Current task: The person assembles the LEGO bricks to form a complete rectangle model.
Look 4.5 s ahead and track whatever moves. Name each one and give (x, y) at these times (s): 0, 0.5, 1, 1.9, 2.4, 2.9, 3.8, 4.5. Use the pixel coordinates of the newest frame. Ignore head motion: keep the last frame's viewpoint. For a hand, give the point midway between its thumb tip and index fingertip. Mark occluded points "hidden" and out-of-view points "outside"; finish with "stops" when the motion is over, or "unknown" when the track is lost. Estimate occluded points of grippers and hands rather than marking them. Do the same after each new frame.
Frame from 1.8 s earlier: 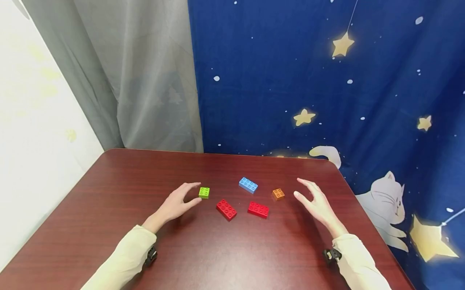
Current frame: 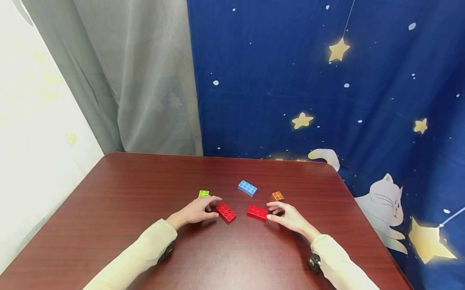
red 2x4 LEGO brick: (226, 213) (226, 213) (226, 212) (226, 213) (227, 212) (231, 211) (236, 211) (236, 210)
left hand: (216, 209) (217, 208) (218, 208) (216, 212) (217, 212) (219, 212) (225, 212) (225, 212)

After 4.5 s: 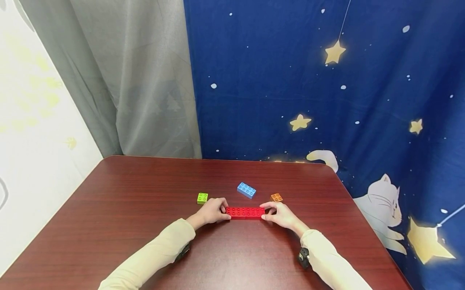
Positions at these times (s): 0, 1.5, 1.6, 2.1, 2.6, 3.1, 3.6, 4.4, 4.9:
blue 2x4 LEGO brick: (246, 190) (246, 190) (246, 190) (246, 190) (246, 190) (247, 190) (249, 193) (250, 198) (253, 199)
right hand: (257, 213) (253, 195) (253, 195) (249, 193) (247, 191) (246, 193) (249, 195) (252, 199) (254, 200)

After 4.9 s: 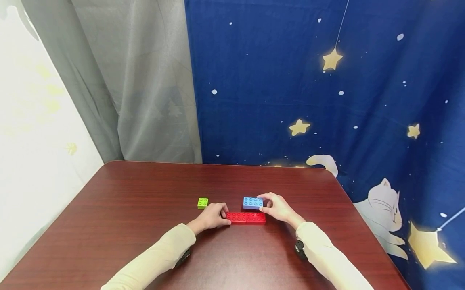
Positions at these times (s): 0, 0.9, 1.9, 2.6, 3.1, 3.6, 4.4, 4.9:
blue 2x4 LEGO brick: (253, 203) (250, 212) stops
left hand: (225, 220) (224, 220) (225, 219) (238, 214) stops
right hand: (255, 205) (251, 214) (248, 215) stops

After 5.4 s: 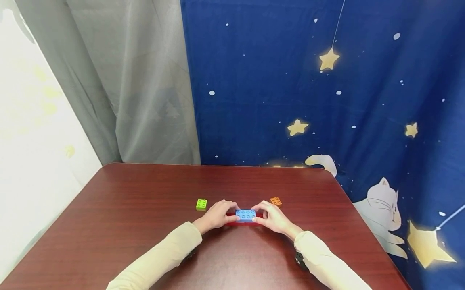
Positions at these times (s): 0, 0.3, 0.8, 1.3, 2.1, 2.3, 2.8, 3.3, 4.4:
right hand: (248, 216) (248, 216) (248, 216) (255, 207) (269, 200) (271, 201) (271, 203) (270, 202) (272, 207)

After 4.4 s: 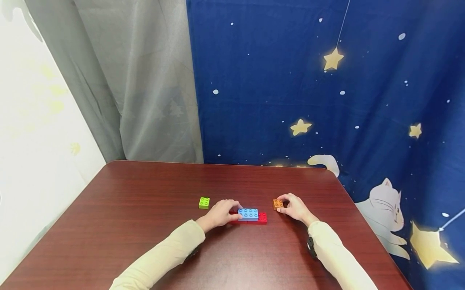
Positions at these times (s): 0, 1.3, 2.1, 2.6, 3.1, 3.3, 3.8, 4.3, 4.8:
orange 2x2 LEGO brick: (278, 204) (274, 211) (268, 210) (264, 212) stops
right hand: (274, 206) (270, 213) (263, 212) (259, 214) stops

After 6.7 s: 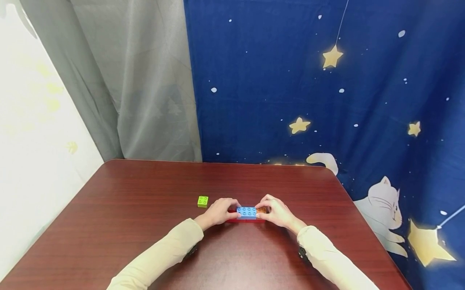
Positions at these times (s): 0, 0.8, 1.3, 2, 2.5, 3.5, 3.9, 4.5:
left hand: (237, 214) (237, 212) (227, 205) (210, 198) (203, 199) (200, 201) stops

